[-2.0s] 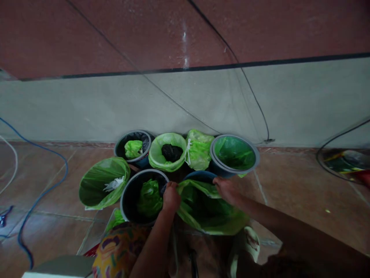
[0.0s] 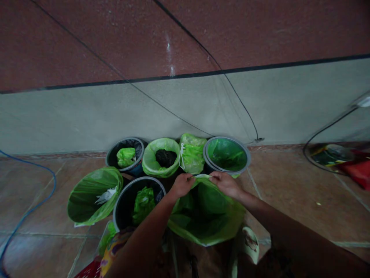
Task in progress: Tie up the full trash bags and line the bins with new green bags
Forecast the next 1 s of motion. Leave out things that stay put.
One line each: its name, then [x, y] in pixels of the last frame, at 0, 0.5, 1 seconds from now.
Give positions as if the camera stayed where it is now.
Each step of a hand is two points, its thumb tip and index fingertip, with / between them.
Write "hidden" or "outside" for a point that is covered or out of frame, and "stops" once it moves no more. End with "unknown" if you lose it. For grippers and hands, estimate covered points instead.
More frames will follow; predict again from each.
left hand: [195, 179]/[193, 187] [197, 179]/[191, 187] [187, 178]/[188, 183]
right hand: [209, 179]/[208, 183] [213, 192]/[209, 189] [209, 179]/[209, 182]

